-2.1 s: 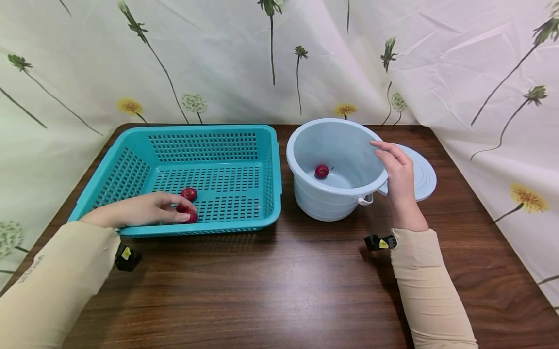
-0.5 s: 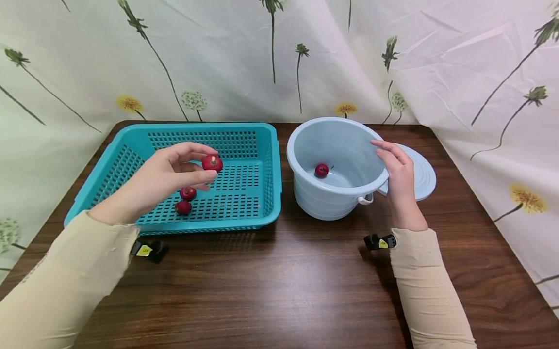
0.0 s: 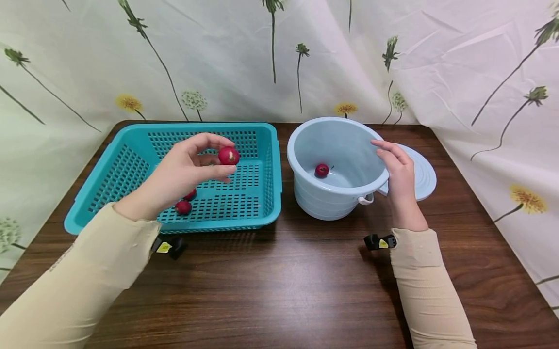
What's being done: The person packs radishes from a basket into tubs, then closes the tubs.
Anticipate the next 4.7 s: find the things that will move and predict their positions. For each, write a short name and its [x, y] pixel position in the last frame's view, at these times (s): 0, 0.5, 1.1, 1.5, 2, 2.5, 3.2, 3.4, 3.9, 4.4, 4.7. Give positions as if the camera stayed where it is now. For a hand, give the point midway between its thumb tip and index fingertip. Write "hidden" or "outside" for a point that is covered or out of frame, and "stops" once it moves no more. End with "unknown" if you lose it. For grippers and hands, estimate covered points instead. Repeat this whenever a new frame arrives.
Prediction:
red radish: [229, 156] [254, 154] [281, 160] [295, 158] [303, 158] [318, 159] [325, 161] hidden hidden hidden hidden
left hand: [224, 157] [249, 148] [278, 163] [294, 158] [301, 158] [315, 160] [323, 163] [323, 163] [324, 158] [301, 157] [278, 159]

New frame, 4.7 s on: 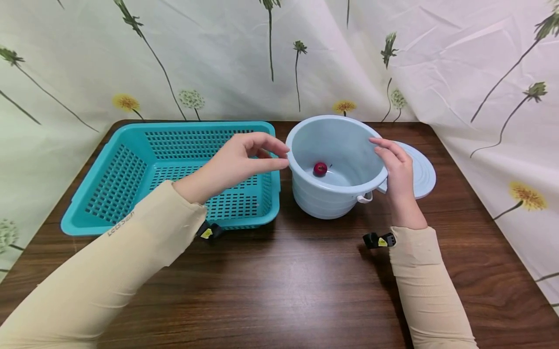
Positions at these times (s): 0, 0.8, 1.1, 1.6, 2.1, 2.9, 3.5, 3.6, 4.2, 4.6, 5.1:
red radish: [180, 205] [180, 205] [180, 205] [180, 205] [180, 205] [180, 205] [175, 210] [176, 212] [178, 206] [189, 201] [205, 192]
left hand: [276, 158] [238, 160] [228, 161] [213, 164] [195, 172] [182, 195] [173, 211] [172, 214] [175, 210] [185, 204] [202, 194]

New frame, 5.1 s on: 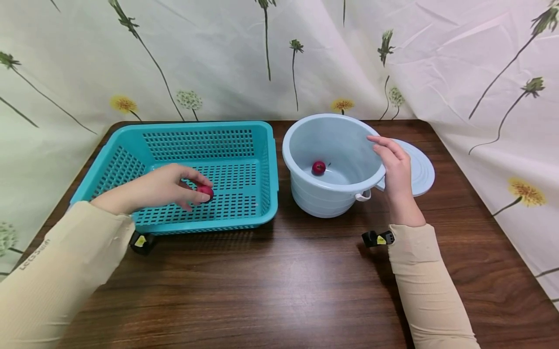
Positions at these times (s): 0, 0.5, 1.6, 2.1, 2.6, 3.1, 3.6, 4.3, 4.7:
red radish: [204, 193] [221, 190] [262, 191] [278, 188] [281, 181] [286, 171] [301, 161] [322, 167] [316, 168]
left hand: [201, 194] [217, 191] [256, 190] [271, 187] [276, 181] [282, 170] [297, 161] [311, 159] [312, 162]

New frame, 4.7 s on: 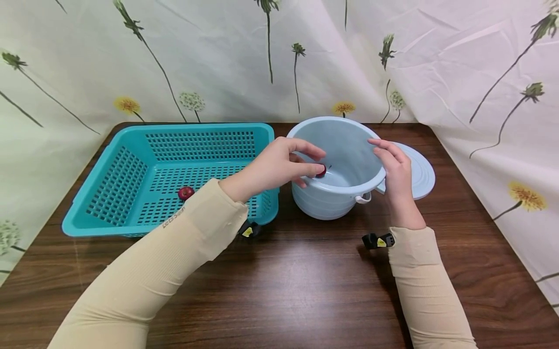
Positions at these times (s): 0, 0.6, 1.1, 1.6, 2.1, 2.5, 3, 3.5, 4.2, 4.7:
red radish: [186, 193] [186, 193] [186, 193] [186, 193] [186, 193] [186, 193] [186, 193] [185, 193] [187, 191] [188, 181]
left hand: [313, 164] [285, 155] [244, 138] [204, 127] [186, 150] [183, 169] [188, 186] [183, 179] [181, 186] [183, 176]

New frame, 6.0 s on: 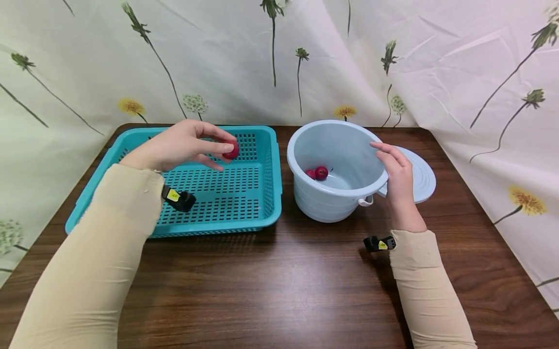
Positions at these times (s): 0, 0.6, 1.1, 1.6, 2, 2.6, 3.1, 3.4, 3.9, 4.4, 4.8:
red radish: [231, 150] [262, 145] [286, 150] [311, 152] [315, 153] [318, 163] [343, 184] stops
left hand: [223, 146] [254, 141] [280, 145] [303, 148] [309, 149] [307, 148] [303, 147] [289, 146] [246, 128] [237, 133] [276, 144]
right hand: [363, 146] [364, 146] [363, 145] [363, 145] [363, 146] [363, 145] [367, 142] [376, 136] [394, 126] [404, 123] [424, 126]

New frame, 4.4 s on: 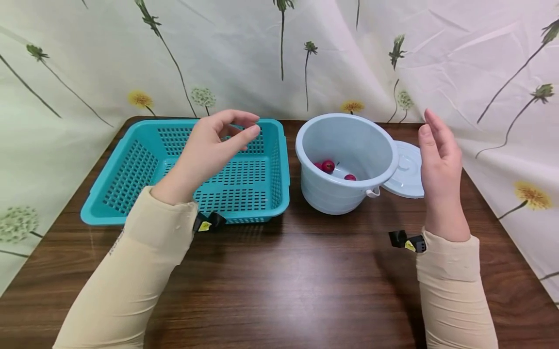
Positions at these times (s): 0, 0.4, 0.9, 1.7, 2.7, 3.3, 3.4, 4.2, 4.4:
light blue tub lid: [405, 169] [405, 169] [405, 169] [405, 169] [405, 169] [409, 170] [410, 170] [411, 182] [412, 184]
left hand: [247, 126] [286, 137] [341, 152] [411, 202] [386, 186] stops
right hand: [413, 118] [433, 121] [448, 128] [450, 145] [408, 173] [405, 184] [406, 186] [419, 200] [425, 198]

